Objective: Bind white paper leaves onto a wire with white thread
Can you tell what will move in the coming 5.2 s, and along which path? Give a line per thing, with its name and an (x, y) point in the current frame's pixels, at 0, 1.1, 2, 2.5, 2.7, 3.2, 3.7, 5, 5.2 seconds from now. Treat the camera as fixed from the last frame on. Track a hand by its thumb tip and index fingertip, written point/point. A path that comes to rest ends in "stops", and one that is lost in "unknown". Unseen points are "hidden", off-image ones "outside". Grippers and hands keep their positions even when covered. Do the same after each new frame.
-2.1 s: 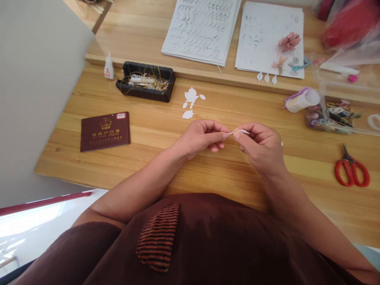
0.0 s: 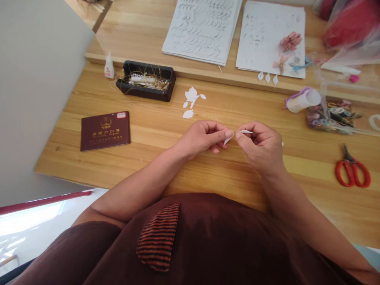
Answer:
left hand: (239, 132)/(228, 139) (233, 135)/(226, 135) (233, 136)/(225, 134) (235, 140)/(227, 137) (232, 141)/(226, 138) (231, 145)/(226, 138) (229, 124)/(229, 128) (231, 137)/(225, 136) (230, 137)/(223, 136)

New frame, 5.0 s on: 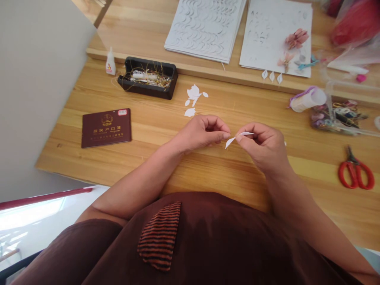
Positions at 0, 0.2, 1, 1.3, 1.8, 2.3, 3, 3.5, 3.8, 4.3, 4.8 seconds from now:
left hand: (234, 136)/(227, 135) (233, 137)/(226, 135) (236, 138)/(227, 138) (240, 141)/(227, 138) (237, 139)/(227, 139) (239, 137)/(223, 137) (236, 136)/(223, 131) (241, 131)/(227, 131) (245, 139)/(229, 133) (236, 133)/(229, 133) (232, 131)/(228, 133)

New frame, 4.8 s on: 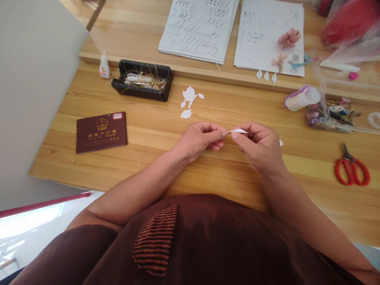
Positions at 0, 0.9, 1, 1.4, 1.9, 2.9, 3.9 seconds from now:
wire with white paper leaves: (235, 131) (236, 130) (236, 130) (234, 130) (234, 130) (227, 125) (229, 143)
left hand: (228, 132)/(224, 134) (234, 134)/(226, 135) (233, 133)/(225, 135) (230, 132)/(222, 134) (231, 132)/(222, 133) (224, 128)/(217, 130) (228, 148)/(222, 146)
right hand: (228, 135)/(233, 135) (232, 131)/(236, 134) (231, 132)/(235, 134) (228, 132)/(233, 134) (229, 131)/(234, 135) (224, 134)/(225, 132) (231, 140)/(232, 143)

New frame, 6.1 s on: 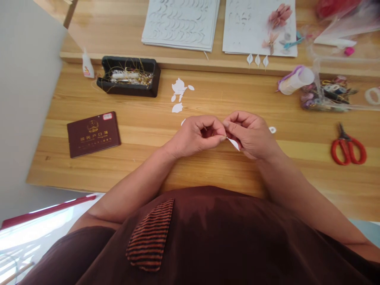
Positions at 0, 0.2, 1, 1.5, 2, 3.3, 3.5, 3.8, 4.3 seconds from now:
wire with white paper leaves: (230, 141) (230, 140) (228, 129) (217, 120) (231, 134) (214, 113) (216, 120) (226, 136) (214, 113)
thin pale thread: hidden hidden hidden (213, 129) (225, 125) (214, 123) (217, 122) (225, 128) (215, 124)
left hand: (226, 139)/(221, 140) (226, 137)/(221, 137) (228, 129)/(215, 129) (213, 123)/(208, 122) (227, 134)/(221, 134) (213, 115)/(207, 117) (214, 122)/(208, 122) (224, 136)/(217, 134) (213, 115)/(205, 116)
right hand: (218, 122)/(227, 127) (218, 122)/(226, 128) (219, 123)/(223, 128) (215, 140)/(215, 144) (223, 121)/(229, 125) (217, 132)/(219, 137) (223, 128)/(221, 131) (229, 118)/(228, 122) (218, 131)/(221, 136)

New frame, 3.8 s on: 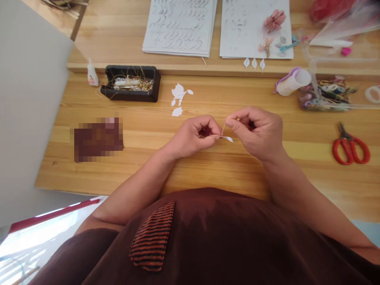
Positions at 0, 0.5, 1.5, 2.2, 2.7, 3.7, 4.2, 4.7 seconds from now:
wire with white paper leaves: (225, 138) (212, 116) (214, 116) (227, 143) (223, 128) (215, 116) (219, 126) (219, 128)
thin pale thread: (223, 130) (213, 126) (213, 128) (223, 133) (219, 130) (213, 126) (219, 128) (219, 129)
left hand: (223, 138)/(216, 137) (211, 118)/(204, 119) (214, 118)/(205, 120) (226, 143)/(217, 141) (223, 128)/(213, 130) (214, 116)/(205, 119) (221, 128)/(212, 128) (221, 128)/(213, 129)
right hand: (227, 121)/(227, 124) (217, 133)/(220, 138) (214, 136)/(218, 140) (223, 123)/(226, 127) (215, 128)/(223, 132) (214, 135)/(217, 136) (222, 128)/(221, 129) (223, 129)/(222, 131)

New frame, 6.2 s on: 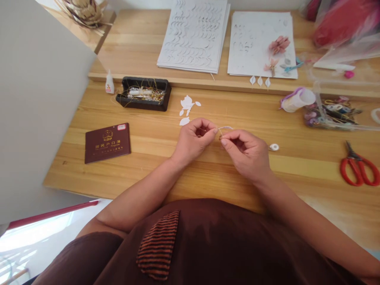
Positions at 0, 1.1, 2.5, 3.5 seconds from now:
wire with white paper leaves: (222, 127) (228, 139) (221, 133) (221, 129)
thin pale thread: (220, 134) hidden (218, 142) (219, 138)
left hand: (219, 130)/(214, 132) (229, 137)/(218, 140) (219, 134)/(216, 135) (220, 130)/(213, 131)
right hand: (222, 141)/(222, 143) (222, 142)/(226, 146) (220, 150)/(218, 153) (221, 150)/(222, 154)

